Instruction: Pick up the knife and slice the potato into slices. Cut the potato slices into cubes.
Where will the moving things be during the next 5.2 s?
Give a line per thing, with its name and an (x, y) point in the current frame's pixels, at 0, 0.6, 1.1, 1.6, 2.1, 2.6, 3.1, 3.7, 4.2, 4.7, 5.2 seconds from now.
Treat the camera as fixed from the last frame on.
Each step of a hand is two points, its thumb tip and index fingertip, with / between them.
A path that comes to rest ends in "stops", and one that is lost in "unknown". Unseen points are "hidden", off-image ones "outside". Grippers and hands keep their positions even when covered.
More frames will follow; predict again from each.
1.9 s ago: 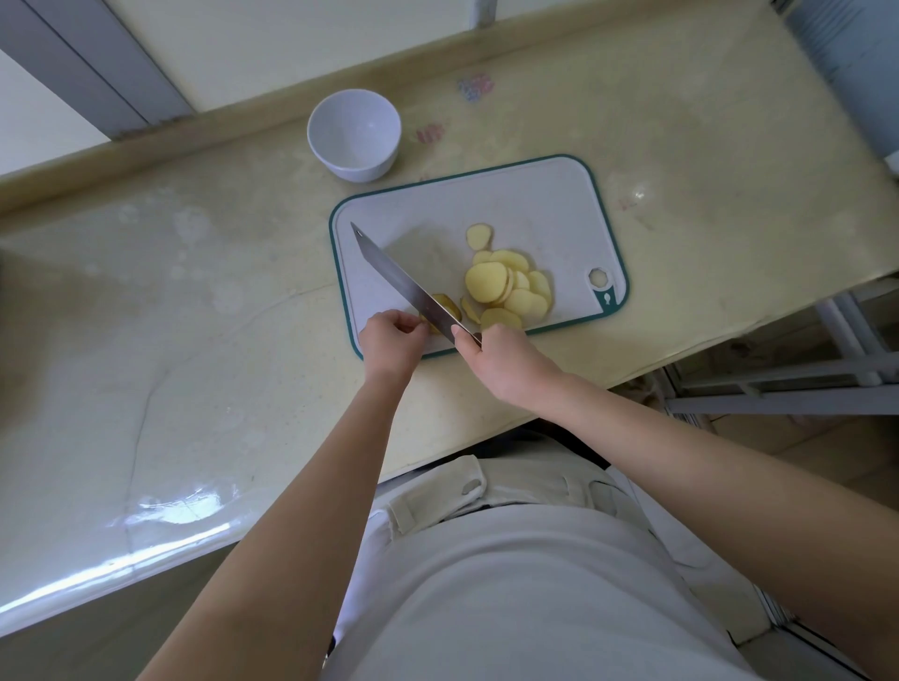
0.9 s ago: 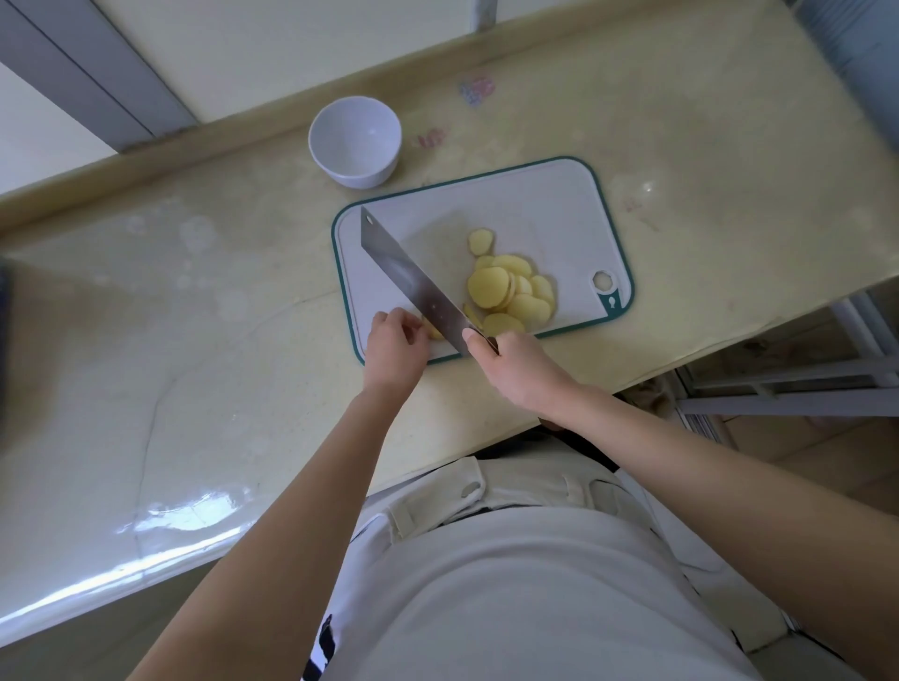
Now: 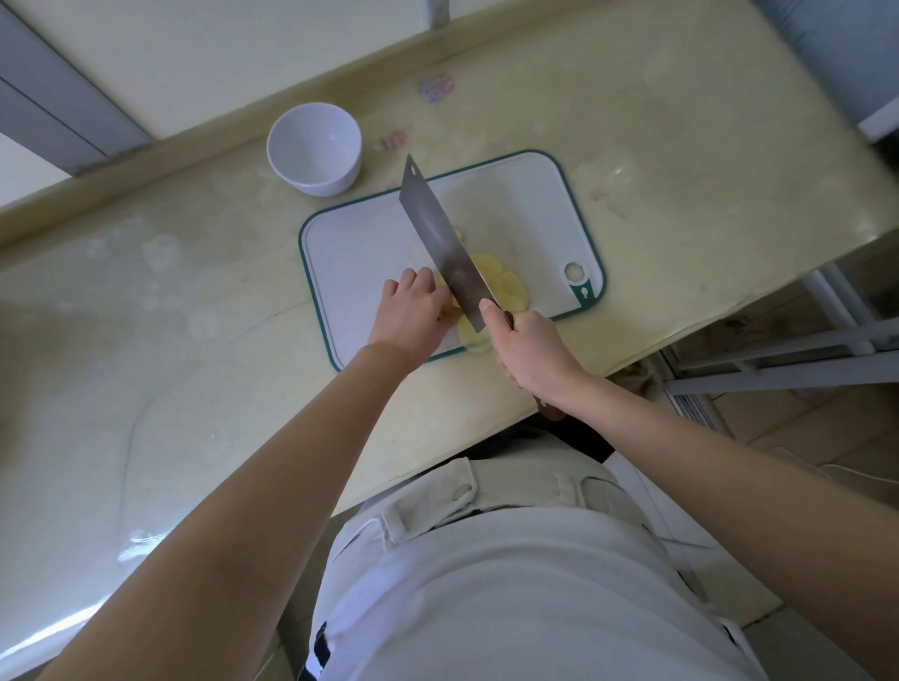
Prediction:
cleaver with brown wooden handle: (451, 256) (448, 262) (437, 272) (415, 277) (414, 308) (396, 366) (391, 372) (406, 316) (421, 268) (417, 272) (408, 276)
small bunch of potato strips and bits: (449, 312) (416, 327) (410, 322) (394, 313) (387, 331) (422, 334) (404, 322) (392, 319) (392, 319) (402, 320) (399, 316)
left hand: (445, 306)/(442, 302) (405, 345)/(435, 301) (412, 337)/(413, 297) (405, 322)/(374, 290) (340, 252)/(336, 235) (434, 352)/(433, 308) (411, 340)/(412, 316) (384, 206)/(389, 202) (377, 293)/(383, 283) (417, 335)/(401, 284) (408, 335)/(381, 287)
right hand: (481, 300)/(508, 350) (477, 307)/(504, 356) (467, 315)/(495, 358) (455, 326)/(494, 363) (450, 358)/(498, 357) (453, 406)/(486, 376) (447, 391)/(484, 383) (444, 345)/(486, 369) (452, 311)/(487, 354) (445, 314)/(480, 357) (437, 321)/(472, 364)

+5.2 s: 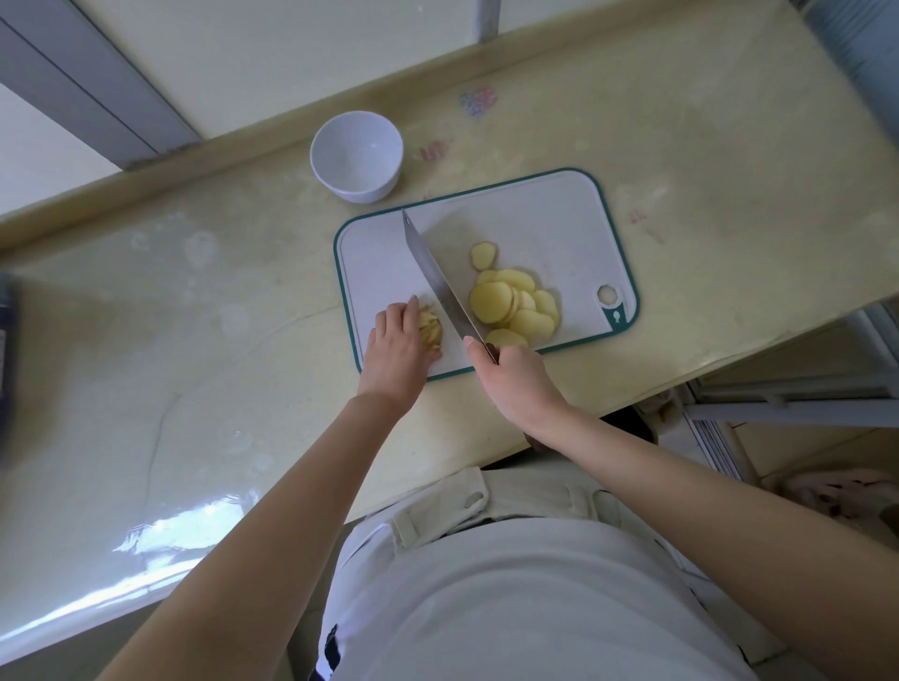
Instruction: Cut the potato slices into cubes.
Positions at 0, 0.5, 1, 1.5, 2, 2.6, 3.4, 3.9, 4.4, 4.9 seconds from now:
cleaver with brown wooden handle: (442, 291) (431, 288) (433, 301) (429, 307) (424, 303) (443, 296) (430, 311) (419, 312) (414, 309) (433, 299)
left hand: (435, 346)/(411, 297) (434, 343)/(409, 303) (422, 364)/(407, 327) (419, 347)/(403, 316) (428, 350)/(405, 323) (439, 344)/(404, 295) (427, 344)/(404, 314) (422, 344)/(394, 316) (427, 346)/(403, 318) (418, 373)/(410, 322)
right hand: (467, 336)/(500, 383) (464, 328)/(506, 373) (471, 333)/(497, 389) (466, 340)/(488, 389) (459, 346)/(490, 395) (474, 323)/(508, 374) (471, 343)/(504, 391) (458, 350)/(490, 397) (457, 353)/(485, 397) (468, 333)/(495, 379)

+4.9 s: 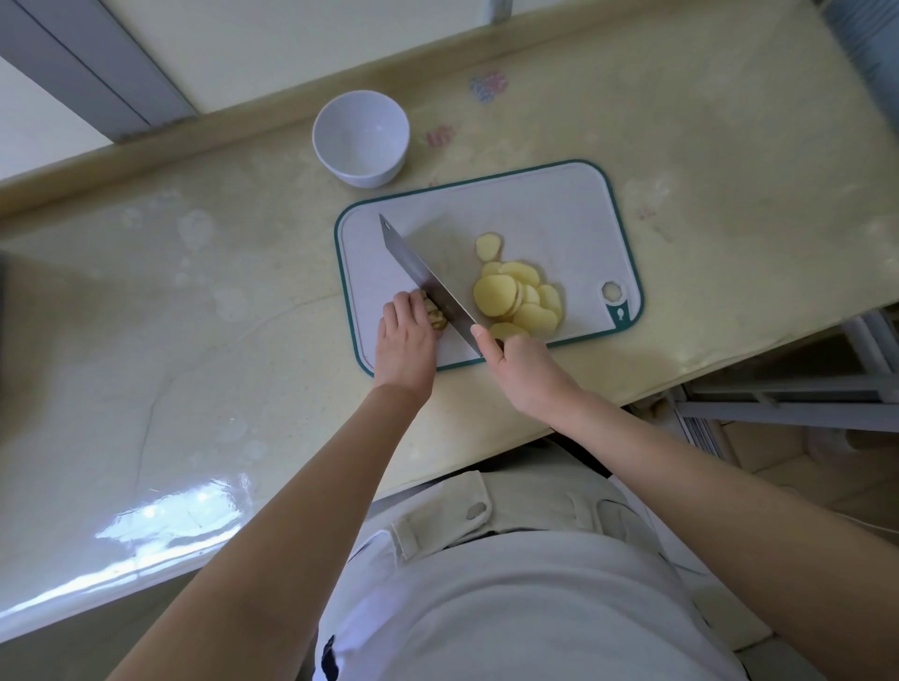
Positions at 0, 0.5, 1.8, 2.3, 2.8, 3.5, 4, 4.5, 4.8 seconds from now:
left hand: (417, 364)/(411, 313) (438, 323)/(405, 279) (417, 315)/(412, 291) (408, 326)/(410, 296) (406, 330)/(407, 299) (423, 309)/(407, 274) (411, 304)/(415, 300) (403, 307)/(412, 304) (400, 310)/(412, 304)
right hand: (472, 327)/(498, 374) (478, 320)/(511, 373) (477, 330)/(509, 385) (471, 324)/(501, 376) (470, 325)/(496, 374) (480, 306)/(516, 365) (479, 326)/(511, 372) (469, 324)/(498, 374) (465, 327)/(494, 378)

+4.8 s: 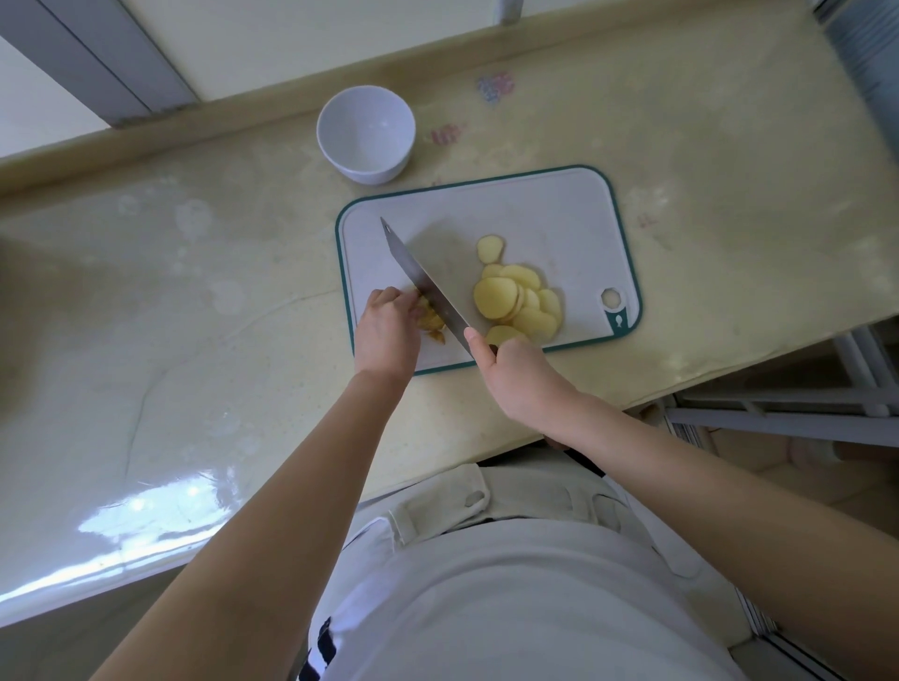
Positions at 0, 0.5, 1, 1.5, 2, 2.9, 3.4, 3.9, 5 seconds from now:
left hand: (400, 309)/(412, 303) (405, 309)/(413, 302) (409, 308)/(405, 281) (403, 305)/(410, 304) (402, 308)/(410, 308) (405, 309)/(408, 313) (406, 304)/(410, 294) (401, 313)/(410, 308) (397, 313)/(406, 310)
right hand: (466, 329)/(493, 381) (464, 330)/(490, 380) (475, 316)/(502, 375) (474, 325)/(511, 385) (466, 327)/(497, 379) (467, 329)/(497, 373) (473, 313)/(504, 377) (463, 332)/(503, 389) (488, 375)/(497, 322)

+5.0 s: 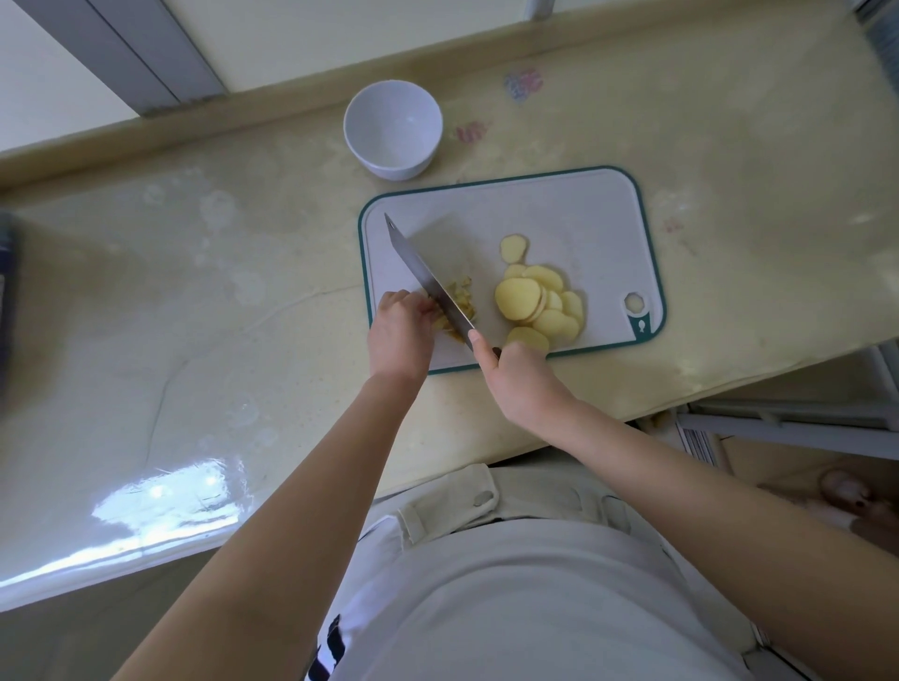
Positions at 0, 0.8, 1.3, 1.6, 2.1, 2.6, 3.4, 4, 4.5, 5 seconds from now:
cleaver with brown wooden handle: (437, 288) (446, 293) (453, 293) (442, 307) (438, 303) (430, 297) (440, 297) (448, 283) (435, 300) (424, 301)
left hand: (418, 311)/(426, 308) (420, 307)/(430, 309) (426, 316)/(430, 309) (417, 322)/(429, 316) (414, 321)/(428, 318) (409, 321)/(424, 315) (418, 320)/(425, 315) (419, 322)/(417, 313) (414, 322)/(417, 320) (410, 325)/(419, 331)
right hand: (509, 376)/(518, 323) (486, 320)/(515, 376) (492, 324)/(523, 384) (485, 339)/(525, 396) (476, 340)/(509, 391) (475, 337)/(501, 386) (482, 328)/(517, 372) (489, 313)/(522, 372) (478, 333)/(521, 384) (463, 338)/(496, 387)

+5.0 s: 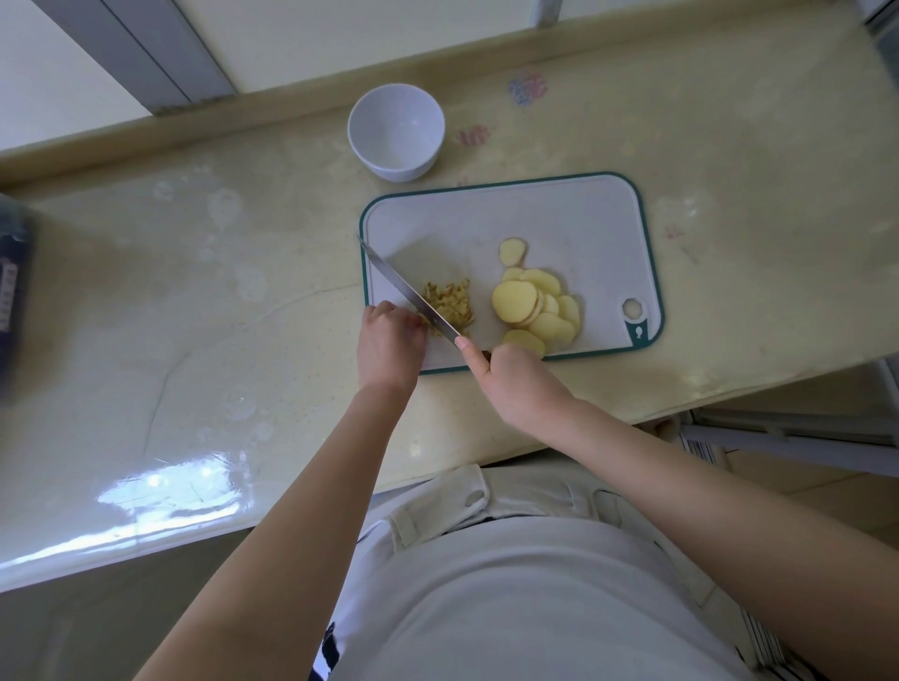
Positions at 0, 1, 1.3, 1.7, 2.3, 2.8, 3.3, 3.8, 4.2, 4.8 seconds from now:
cleaver with brown wooden handle: (419, 300) (448, 271) (425, 301) (467, 262) (501, 248) (480, 246) (476, 287) (507, 297) (501, 301) (536, 291)
small bunch of potato strips and bits: (448, 305) (477, 280) (464, 285) (498, 268) (461, 255) (484, 265) (484, 265) (516, 264) (479, 263) (479, 263)
left hand: (407, 325)/(416, 331) (400, 315)/(413, 305) (391, 342)/(394, 315) (392, 338)/(400, 307) (446, 267)/(437, 247) (434, 216)/(451, 192) (507, 326)/(521, 287) (497, 293)/(500, 263) (462, 276)/(462, 255) (472, 253)/(479, 225)
right hand: (456, 338)/(488, 388) (481, 300)/(513, 350) (460, 327)/(499, 381) (496, 278)/(522, 330) (528, 257)/(530, 318) (518, 278)/(551, 337) (509, 324)/(550, 312) (519, 324)/(560, 312) (531, 331)/(570, 312) (565, 328)/(605, 318)

